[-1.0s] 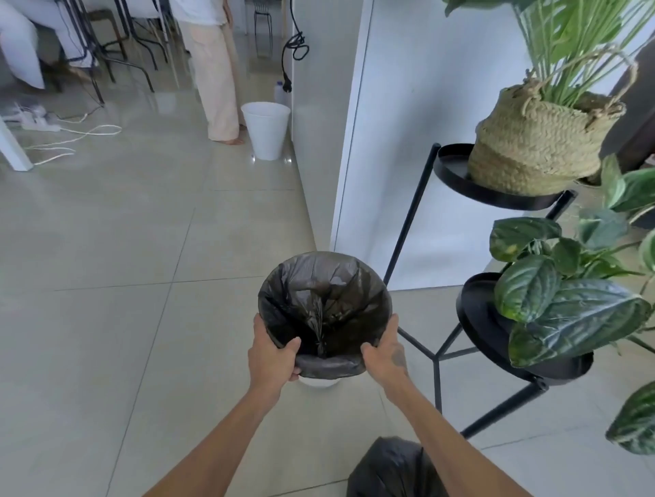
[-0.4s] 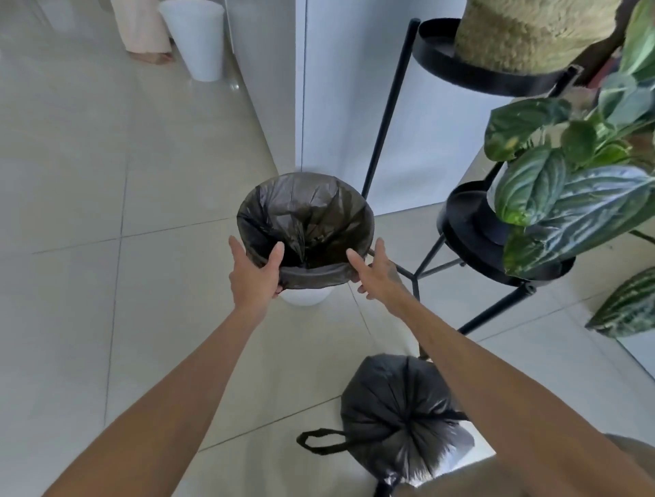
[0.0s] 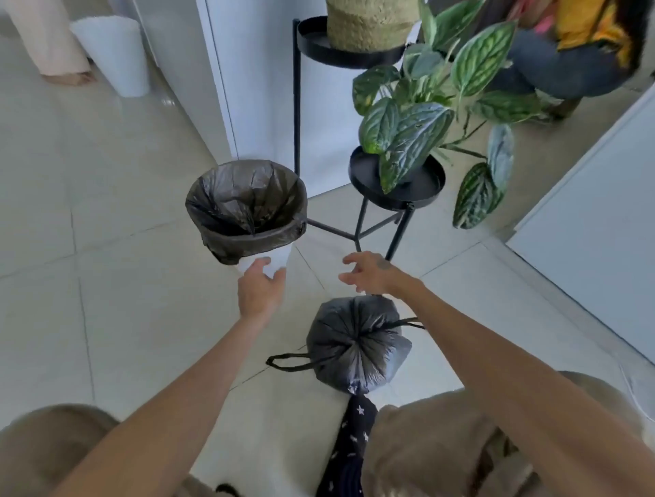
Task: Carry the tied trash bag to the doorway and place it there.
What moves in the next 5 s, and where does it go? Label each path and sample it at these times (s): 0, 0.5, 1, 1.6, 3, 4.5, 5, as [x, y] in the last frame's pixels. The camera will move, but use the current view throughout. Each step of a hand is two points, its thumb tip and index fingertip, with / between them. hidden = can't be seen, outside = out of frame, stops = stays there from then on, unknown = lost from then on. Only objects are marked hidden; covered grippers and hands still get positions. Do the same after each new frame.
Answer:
tied black trash bag: [356, 344] [356, 344] [354, 341] [536, 313] hidden hidden hidden
left hand: [281, 269]/[269, 261] [337, 327]/[333, 322] [320, 367]/[313, 337] [534, 253]/[525, 251] unknown
right hand: [339, 274]/[345, 261] [403, 320]/[400, 300] [405, 332]/[403, 311] outside unknown

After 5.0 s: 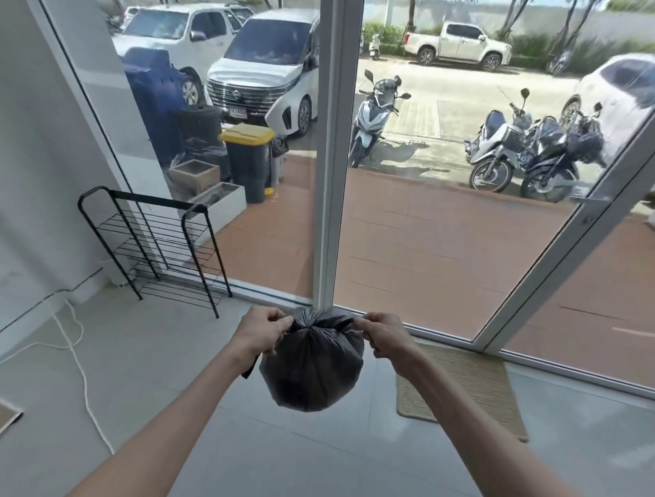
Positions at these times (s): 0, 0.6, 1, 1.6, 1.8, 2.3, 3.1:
tied black trash bag: [312, 360] [291, 276] [289, 269] [293, 296] [297, 303] [303, 309] [304, 305]
left hand: [289, 320]/[286, 331] [275, 262]/[277, 269] [266, 269]/[267, 270] [277, 293]/[271, 293] [283, 303]/[283, 306] [293, 305]/[294, 305] [290, 306]/[282, 301]
right hand: [353, 320]/[356, 330] [320, 262]/[318, 265] [314, 265]/[309, 268] [317, 296]/[314, 302] [322, 306]/[316, 309] [322, 309]/[319, 309] [321, 310]/[325, 311]

